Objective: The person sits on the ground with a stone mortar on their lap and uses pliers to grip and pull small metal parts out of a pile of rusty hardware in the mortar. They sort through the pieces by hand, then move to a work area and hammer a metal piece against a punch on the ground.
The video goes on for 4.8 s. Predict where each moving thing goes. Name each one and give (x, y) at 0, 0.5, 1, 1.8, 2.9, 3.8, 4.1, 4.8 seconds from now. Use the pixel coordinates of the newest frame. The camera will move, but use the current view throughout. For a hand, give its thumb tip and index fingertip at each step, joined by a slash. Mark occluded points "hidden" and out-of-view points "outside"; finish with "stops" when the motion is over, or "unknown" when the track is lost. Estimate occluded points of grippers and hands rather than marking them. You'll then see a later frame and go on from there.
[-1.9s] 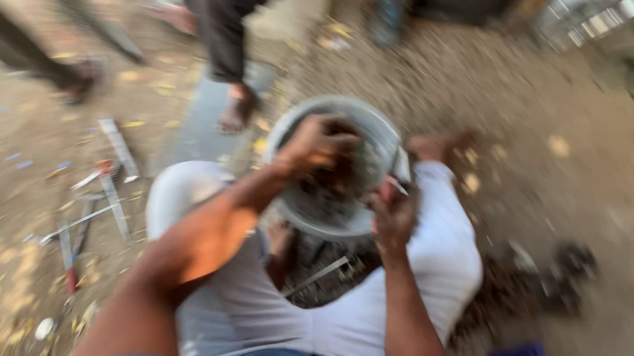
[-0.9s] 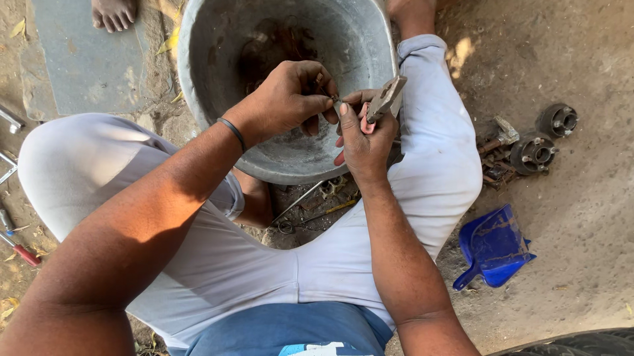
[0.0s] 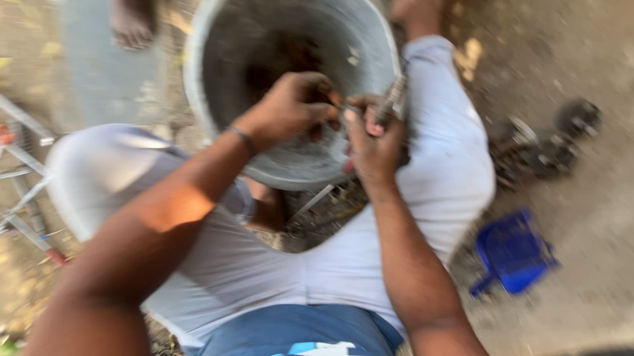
red-handled pliers: (380, 119) (364, 112) (362, 114) (371, 112) (369, 113) (367, 118) stops
small rusty metal part with wire: (329, 105) (326, 90) (323, 98) (328, 92) (335, 93) (337, 98) (334, 98) (330, 97)
left hand: (335, 116)/(334, 109) (329, 96)/(332, 94) (325, 101)/(328, 98) (337, 103)/(334, 89) (337, 99)/(335, 92) (338, 104)/(341, 103) (337, 103)/(341, 102) (335, 106)/(337, 107)
right hand: (352, 116)/(361, 124) (345, 105)/(346, 106) (345, 109)/(346, 107) (346, 106)/(346, 101) (341, 106)/(349, 96) (339, 112)/(349, 103) (336, 111)/(347, 99) (333, 113)/(344, 104)

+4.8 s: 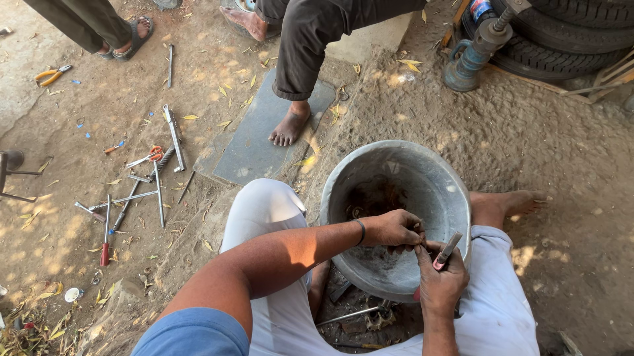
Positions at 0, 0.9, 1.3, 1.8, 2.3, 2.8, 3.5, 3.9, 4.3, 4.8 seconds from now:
red-handled pliers: (440, 263) (449, 263) (449, 261) (443, 258) (443, 261) (445, 259) (441, 258) (441, 258) (440, 259) (420, 281)
small rusty metal part with wire: (418, 235) (402, 219) (406, 222) (413, 228) (424, 242) (426, 238) (421, 234) (421, 232) (421, 230) (417, 221)
left hand: (419, 243)/(419, 245) (398, 228)/(400, 225) (397, 233)/(409, 223) (412, 229)/(436, 208) (423, 250)/(435, 241) (422, 242)/(427, 239) (421, 241)/(422, 238) (423, 240)/(423, 235) (427, 245)/(427, 240) (425, 227)/(428, 222)
right hand: (417, 246)/(427, 244) (435, 246)/(441, 243) (433, 246)/(439, 243) (427, 244)/(431, 241) (430, 245)/(433, 244) (430, 246)/(436, 241) (427, 244)/(429, 240) (429, 244)/(430, 241) (431, 244)/(432, 243) (428, 247)/(433, 253)

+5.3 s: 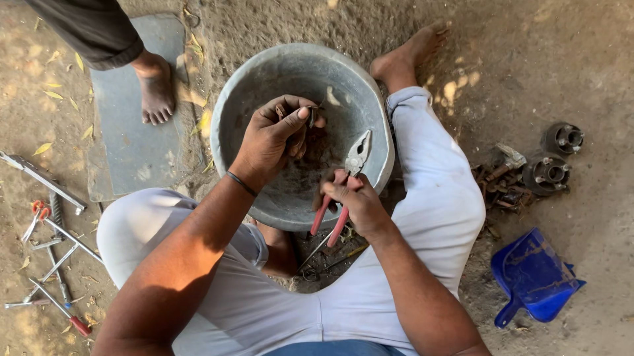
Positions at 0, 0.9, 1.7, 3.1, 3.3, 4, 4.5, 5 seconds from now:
red-handled pliers: (346, 180) (342, 147) (333, 146) (313, 169) (309, 171) (329, 156) stops
small rusty metal part with wire: (303, 124) (296, 124) (292, 127) (287, 104) (285, 106) (282, 108) (286, 115) (293, 121)
left hand: (304, 110)/(312, 107) (295, 109)/(302, 106) (300, 112)/(304, 112) (300, 100)/(297, 106) (297, 103)/(293, 109) (290, 109)/(286, 96) (294, 111)/(298, 104) (298, 116)/(303, 110)
right hand: (328, 184)/(328, 188) (330, 170)/(330, 154) (329, 170)/(340, 169) (316, 176)/(308, 180) (315, 184)/(306, 184) (322, 174)/(321, 171) (321, 184)/(316, 163) (322, 183)/(324, 168)

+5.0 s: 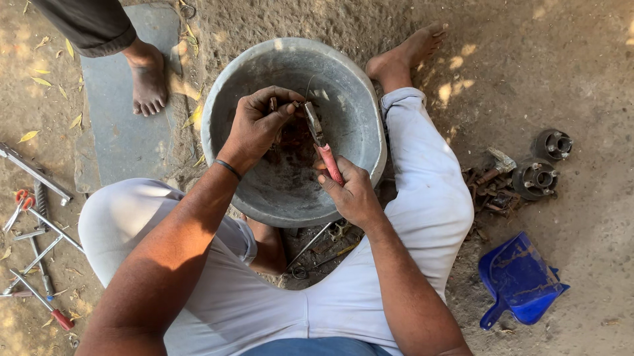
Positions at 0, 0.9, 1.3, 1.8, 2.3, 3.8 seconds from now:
red-handled pliers: (322, 145) (329, 141) (324, 140) (333, 137) (332, 135) (320, 152)
small rusty metal part with wire: (290, 111) (298, 103) (290, 95) (288, 82) (284, 82) (282, 86)
left hand: (295, 106)/(300, 99) (304, 107)/(303, 93) (296, 95)/(301, 82) (305, 88)/(297, 86) (300, 85)/(292, 84) (285, 81)/(288, 77)
right hand: (318, 177)/(320, 162) (318, 160)/(320, 168) (315, 158)/(319, 172) (326, 153)/(326, 161) (325, 153)/(327, 164) (317, 158)/(310, 157)

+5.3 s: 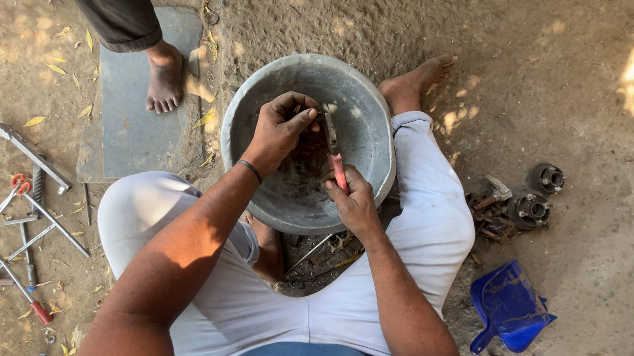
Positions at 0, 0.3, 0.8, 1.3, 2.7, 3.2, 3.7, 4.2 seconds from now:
red-handled pliers: (335, 155) (335, 157) (339, 159) (337, 157) (339, 159) (374, 149) (361, 148) (362, 138)
small rusty metal part with wire: (309, 115) (312, 116) (313, 115) (309, 115) (308, 115) (332, 146) (341, 161) (340, 155)
left hand: (316, 112)/(316, 110) (317, 112)/(319, 110) (315, 114)/(319, 108) (316, 113)/(318, 107) (316, 111)/(316, 109) (335, 145)/(336, 143) (342, 161)/(340, 157) (344, 158)/(343, 156)
right hand: (327, 184)/(327, 181) (328, 182)/(332, 183) (332, 180)/(331, 187) (330, 180)/(333, 188) (330, 183)/(338, 188) (354, 171)/(359, 162) (347, 170)/(353, 161) (350, 164)/(359, 155)

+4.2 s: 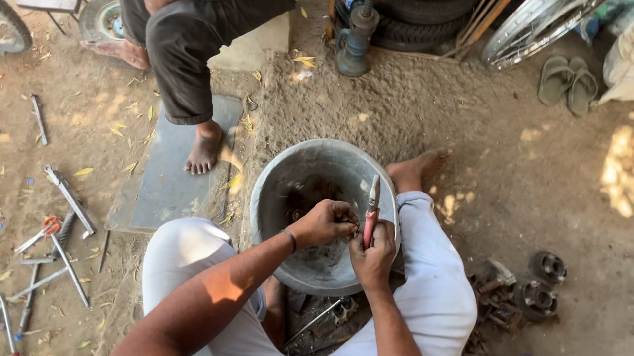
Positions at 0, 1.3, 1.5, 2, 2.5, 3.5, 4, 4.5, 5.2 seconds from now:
red-handled pliers: (372, 213) (366, 214) (369, 215) (365, 215) (365, 211) (371, 219) (372, 220) (368, 221) (375, 226)
small rusty metal part with wire: (353, 225) (351, 213) (345, 212) (349, 221) (350, 220) (350, 219) (353, 220) stops
left hand: (356, 229)/(355, 227) (351, 217)/(353, 217) (349, 213)/(351, 212) (346, 225)/(346, 220) (352, 227)/(350, 224) (354, 228)/(356, 221) (353, 228)/(353, 225) (354, 232)/(355, 221) (355, 234)/(353, 228)
right hand: (360, 234)/(369, 227) (353, 226)/(353, 222) (356, 226)/(357, 224) (352, 229)/(355, 226) (352, 231)/(362, 223) (364, 224)/(361, 222) (363, 224)/(363, 221) (363, 224)/(360, 220) (365, 226)/(364, 227)

